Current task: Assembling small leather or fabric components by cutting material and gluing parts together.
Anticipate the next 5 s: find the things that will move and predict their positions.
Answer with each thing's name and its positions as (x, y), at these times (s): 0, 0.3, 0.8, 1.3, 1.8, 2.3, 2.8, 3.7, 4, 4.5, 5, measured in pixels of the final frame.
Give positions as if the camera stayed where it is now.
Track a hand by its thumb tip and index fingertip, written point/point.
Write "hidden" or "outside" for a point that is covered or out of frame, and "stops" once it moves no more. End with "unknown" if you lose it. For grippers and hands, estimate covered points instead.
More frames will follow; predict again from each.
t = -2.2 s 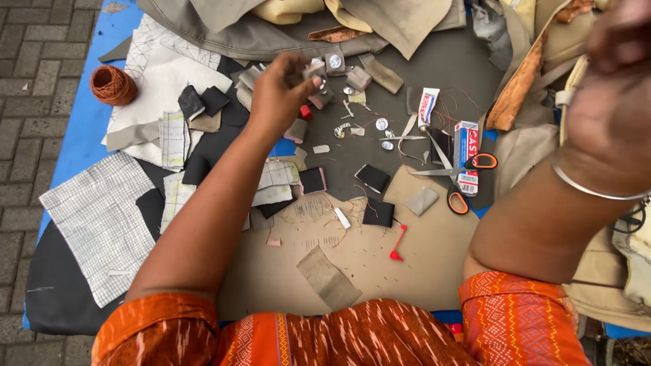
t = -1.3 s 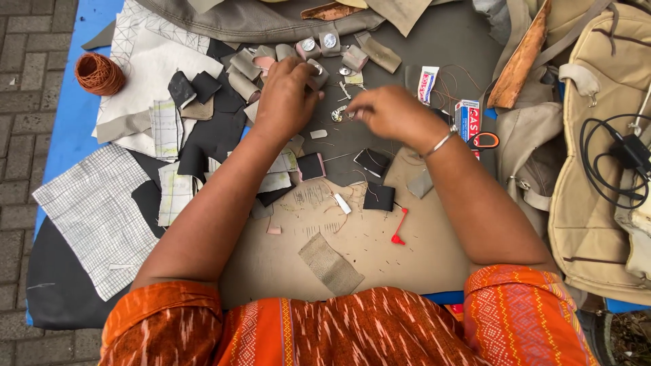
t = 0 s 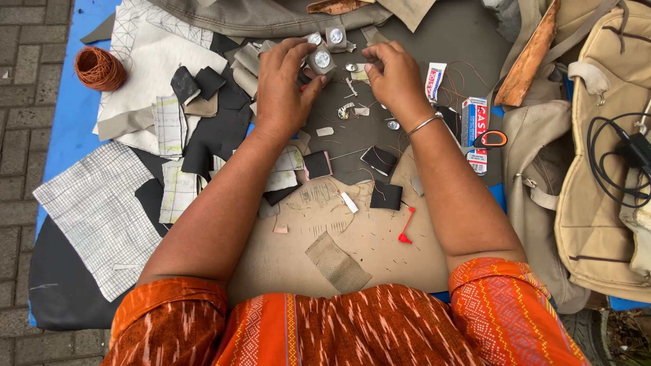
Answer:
grey leather loop with pink lining: hidden (336, 82) (349, 87) (338, 59) stops
folded grey leather loop with pink lining: hidden hidden (289, 86) (289, 86) (292, 86) (301, 73) (327, 84) (341, 91) (341, 93) (341, 93) (337, 88)
round silver snap button: (344, 112) (344, 112) (344, 112) (344, 112) (344, 112) (342, 104) (333, 73) (348, 95) (348, 97) (348, 96) (344, 88)
left hand: (323, 80)/(313, 48) (333, 98)/(329, 60) (301, 121)/(279, 65) (300, 126)/(281, 69) (297, 97)/(286, 70) (304, 84)/(299, 66) (325, 85)/(324, 71) (343, 96)/(342, 86) (345, 96)/(344, 86) (344, 95)/(342, 85) (340, 87)/(336, 81)
right hand: (366, 68)/(363, 54) (359, 78)/(352, 61) (351, 97)/(346, 73) (357, 83)/(352, 78) (352, 105)/(336, 102) (347, 100)/(342, 97) (347, 73)/(341, 68) (416, 74)/(412, 71) (442, 74)/(448, 76) (461, 84)/(467, 86) (428, 95)/(449, 86)

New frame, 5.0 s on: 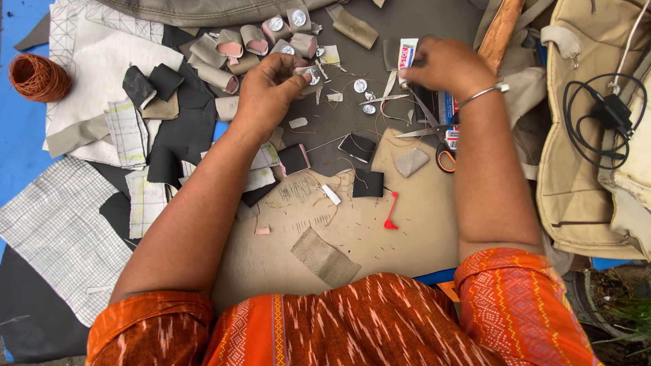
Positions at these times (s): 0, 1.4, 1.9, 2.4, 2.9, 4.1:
folded grey leather loop with pink lining: (306, 77) (296, 67) stops
white glue tube with red lettering: (407, 58) (329, 46) stops
long needle with orange thread: (325, 143) (325, 143) (325, 143) (325, 143) (338, 102) (304, 80)
round silver snap button: (313, 76) (296, 62) (296, 62) (296, 61) (293, 59) (293, 65)
left hand: (309, 76)/(305, 69) (290, 63)/(286, 55) (290, 61)/(286, 54) (290, 61)/(286, 55) (287, 59)/(283, 52) (295, 65)/(282, 55)
right hand: (402, 75)/(424, 63) (384, 42)/(379, 16) (420, 39)/(405, 23) (340, 139)/(336, 133) (346, 100)/(345, 101) (306, 94)/(311, 91)

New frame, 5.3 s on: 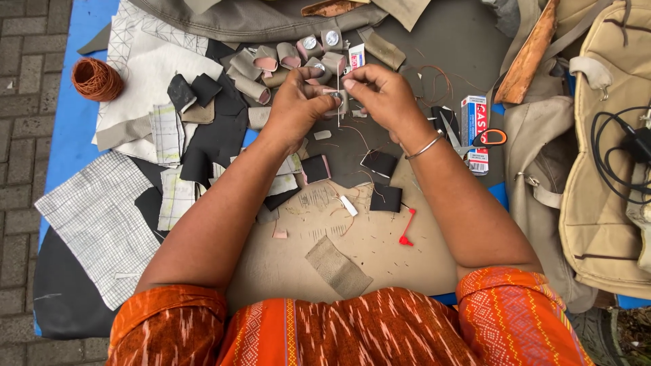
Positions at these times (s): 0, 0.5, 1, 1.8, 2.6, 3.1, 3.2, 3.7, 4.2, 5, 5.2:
folded grey leather loop with pink lining: (334, 102) (337, 104) (337, 105) (343, 106) (350, 121) (334, 109) (329, 103) (304, 58) (311, 60) (326, 76) (329, 79)
long needle with orange thread: (339, 99) (341, 102) (340, 100) (353, 83) (403, 33) hidden hidden hidden (335, 77) (338, 85) (338, 88)
round silver snap button: (336, 99) (339, 101) (339, 101) (343, 103) (350, 119) (334, 105) (329, 100) (302, 58) (311, 58) (327, 72) (329, 77)
left hand: (336, 100)/(321, 75) (344, 101)/(325, 78) (343, 100)/(324, 79) (343, 103)/(330, 79) (348, 119)/(341, 89) (333, 105)/(325, 78) (327, 99)/(318, 71) (301, 59)/(282, 44) (309, 60)/(289, 47) (327, 74)/(305, 53) (329, 77)/(310, 58)
right hand: (346, 84)/(345, 83) (340, 87)/(340, 88) (341, 86)/(343, 85) (348, 85)/(346, 86) (399, 38)/(400, 37) (490, 33)/(500, 28) (505, 27)/(518, 25) (442, 37)/(437, 26) (342, 90)/(341, 85) (339, 103)/(346, 94) (339, 106)/(345, 97)

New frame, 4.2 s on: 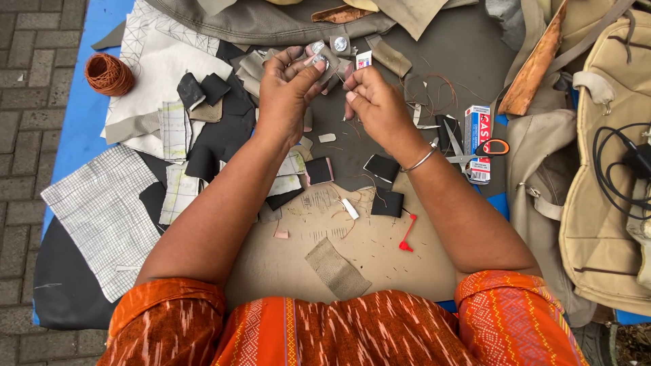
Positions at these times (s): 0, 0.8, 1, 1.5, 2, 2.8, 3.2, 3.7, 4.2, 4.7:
folded grey leather loop with pink lining: (320, 64) (334, 80) (336, 83) (334, 82) (337, 87) (348, 112) (352, 119) (347, 114) (336, 90) (305, 59)
long needle with orange thread: (343, 81) (345, 89) (345, 92) (336, 83) (334, 72) (358, 103) (355, 76) (364, 70) (372, 65) (380, 59)
round silver snap button: (320, 62) (335, 76) (337, 81) (333, 79) (336, 85) (348, 108) (351, 115) (347, 111) (334, 87) (305, 56)
left hand: (318, 64)/(299, 51) (335, 78)/(315, 58) (337, 81)/(319, 62) (334, 81)/(317, 62) (338, 85)/(318, 63) (352, 111)/(336, 76) (355, 118)/(341, 83) (349, 116)/(338, 79) (335, 88)/(326, 70) (310, 63)/(299, 51)
right hand: (349, 95)/(349, 89) (346, 107)/(353, 98) (345, 110)/(352, 101) (350, 104)/(359, 90) (348, 102)/(358, 87) (354, 98)/(355, 93) (360, 81)/(358, 79) (409, 43)/(411, 43) (472, 18)/(464, 22) (368, 73)/(367, 66)

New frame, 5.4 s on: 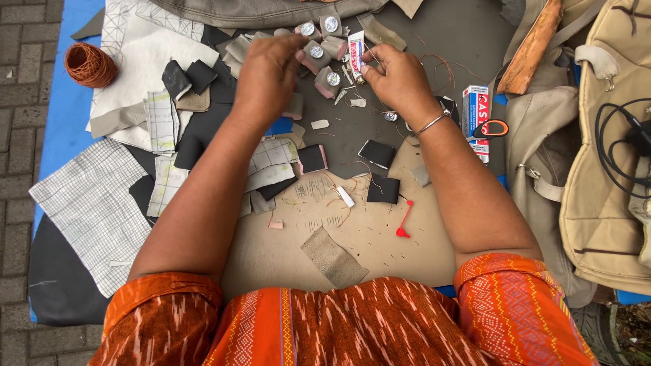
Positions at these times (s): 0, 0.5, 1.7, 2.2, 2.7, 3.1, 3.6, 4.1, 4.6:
small grey leather loop with pink lining: (294, 106) (294, 106) (311, 99) (311, 98) (314, 99) (315, 99) (321, 103) (313, 94) (303, 70)
long needle with orange thread: (372, 56) (373, 53) (351, 84) (344, 89) (336, 94) (330, 97) (344, 94) hidden hidden
left hand: (302, 57)/(305, 40) (304, 92)/(288, 74) (315, 107)/(307, 77) (309, 113)/(309, 65) (309, 117)/(316, 84) (316, 114)/(314, 81) (323, 120)/(318, 88) (316, 114)/(307, 82) (311, 91)/(300, 55)
right hand: (363, 70)/(364, 63) (366, 68)/(369, 62) (342, 103)/(345, 90) (351, 109)/(344, 92) (346, 113)/(340, 87) (350, 113)/(341, 101) (352, 120)/(343, 106) (352, 121)/(342, 108) (349, 99)/(337, 89)

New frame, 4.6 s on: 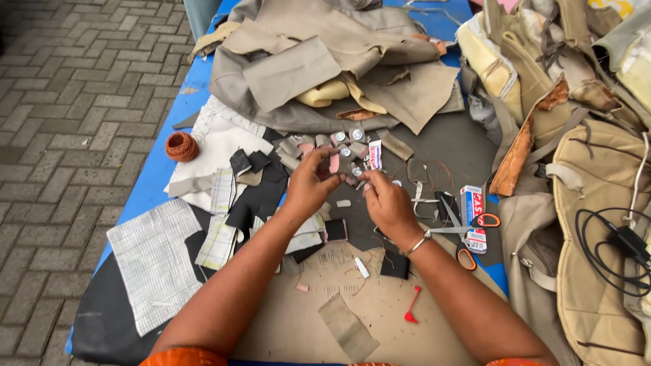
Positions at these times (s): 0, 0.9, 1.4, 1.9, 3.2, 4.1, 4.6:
small grey leather loop with pink lining: (337, 164) (345, 189) (344, 193) (343, 195) (336, 199) stops
white glue tube with red lettering: (375, 156) (375, 156) (375, 156) (375, 156) (396, 145) (352, 167) (349, 160)
round silver snap button: (397, 183) (396, 184) (395, 185) (395, 182) (343, 176) (349, 184) (346, 181)
left hand: (341, 179)/(336, 154) (340, 200)/(341, 177) (334, 194)/(344, 180) (347, 191)/(352, 177) (340, 176)/(340, 169) (345, 180)/(347, 173) (343, 176)/(343, 169)
right hand: (370, 187)/(361, 179) (386, 193)/(377, 190) (402, 180)/(398, 176) (394, 188)/(396, 180) (382, 160)/(381, 151) (357, 178)/(353, 175) (367, 167)/(357, 165)

